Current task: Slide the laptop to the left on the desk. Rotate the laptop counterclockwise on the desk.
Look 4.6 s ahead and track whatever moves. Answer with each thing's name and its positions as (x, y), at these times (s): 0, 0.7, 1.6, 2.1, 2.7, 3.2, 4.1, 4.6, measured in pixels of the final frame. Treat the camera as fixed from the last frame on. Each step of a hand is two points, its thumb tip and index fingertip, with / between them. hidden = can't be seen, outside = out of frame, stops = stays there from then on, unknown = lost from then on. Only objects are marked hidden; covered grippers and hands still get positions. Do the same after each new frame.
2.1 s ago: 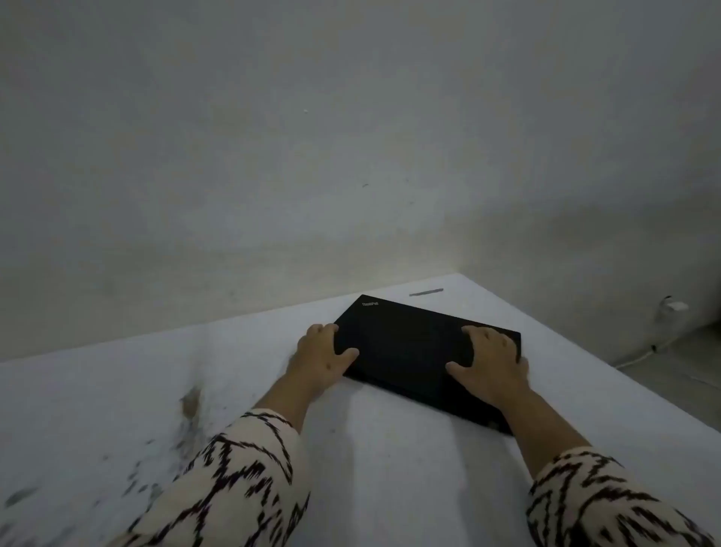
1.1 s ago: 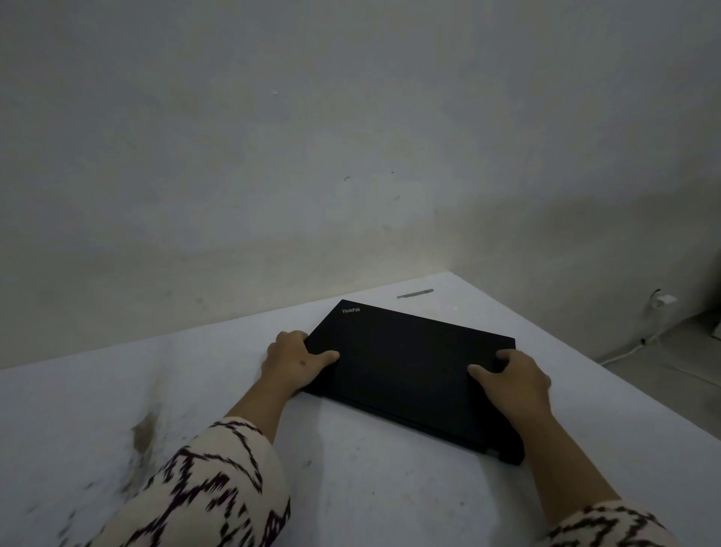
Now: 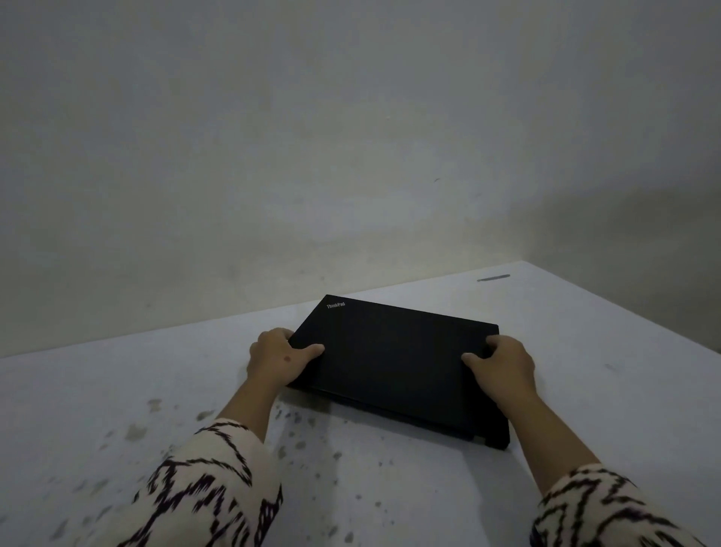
black ThinkPad laptop: (393, 361) (376, 392) (375, 394) (373, 392) (381, 399) (378, 405) (366, 403) (366, 402)
left hand: (321, 341)/(304, 350) (304, 375)/(283, 384) (343, 437)/(287, 407) (348, 431)/(297, 402) (318, 401)/(279, 372) (311, 379)/(288, 352) (315, 390)/(302, 370) (377, 474)/(300, 400)
right hand: (462, 351)/(478, 346) (453, 378)/(472, 361) (422, 371)/(435, 345) (411, 356)/(426, 351) (414, 368)/(439, 363) (422, 385)/(449, 383) (421, 396)/(443, 408) (416, 388)/(432, 399)

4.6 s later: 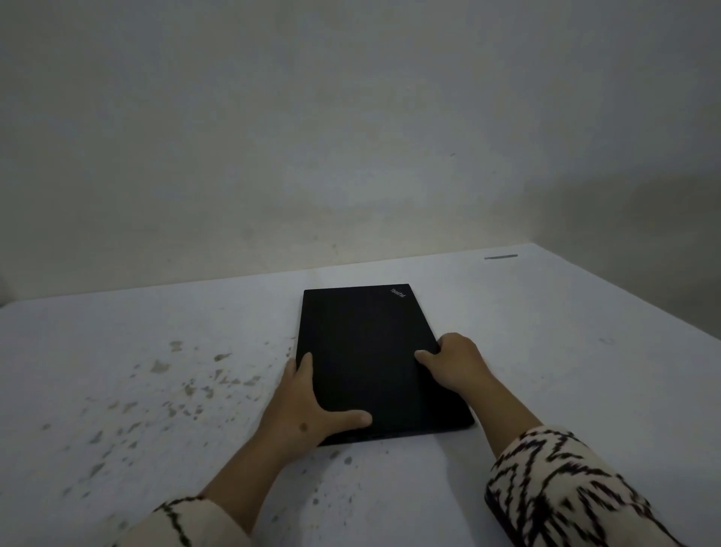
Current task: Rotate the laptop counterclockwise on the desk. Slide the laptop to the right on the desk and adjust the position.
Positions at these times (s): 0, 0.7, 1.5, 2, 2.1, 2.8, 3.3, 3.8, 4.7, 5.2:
black ThinkPad laptop: (370, 353) (361, 354) (315, 356) (313, 356) (313, 357) (319, 350) (319, 350) (326, 352) (300, 358) (294, 365)
left hand: (375, 411)/(309, 347) (333, 437)/(308, 342) (232, 413)/(228, 322) (272, 389)/(213, 364) (287, 391)/(219, 373) (304, 386)/(233, 381) (297, 377)/(231, 370) (269, 354)/(227, 343) (211, 330)/(212, 343) (201, 336)/(209, 345)
right hand: (416, 346)/(430, 357) (406, 359)/(424, 359) (343, 384)/(358, 379) (370, 348)/(385, 360) (372, 341)/(392, 340) (366, 308)/(383, 304) (360, 300)/(381, 299) (378, 306)/(404, 308) (377, 339)/(404, 345) (373, 346)/(402, 349)

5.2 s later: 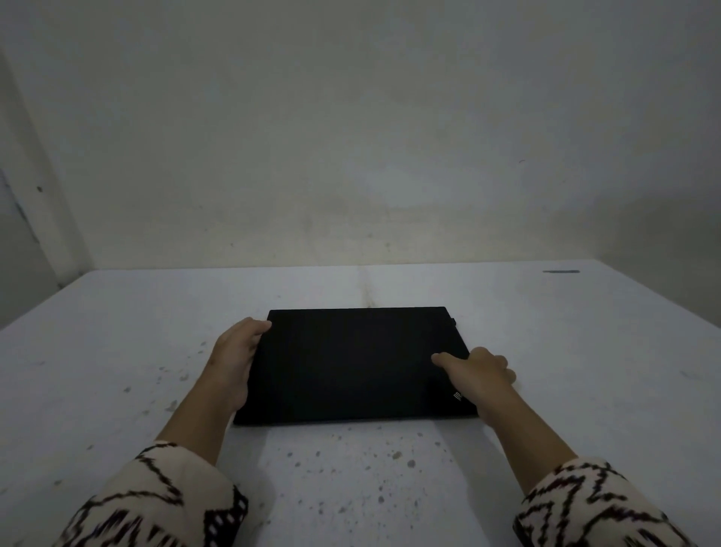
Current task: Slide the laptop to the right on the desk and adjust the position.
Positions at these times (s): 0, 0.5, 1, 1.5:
left hand: (273, 323)/(280, 333) (273, 327)/(281, 332) (277, 334)/(276, 342) (296, 345)/(281, 331)
right hand: (436, 352)/(463, 358) (438, 356)/(459, 364) (437, 362)/(460, 367) (429, 354)/(449, 339)

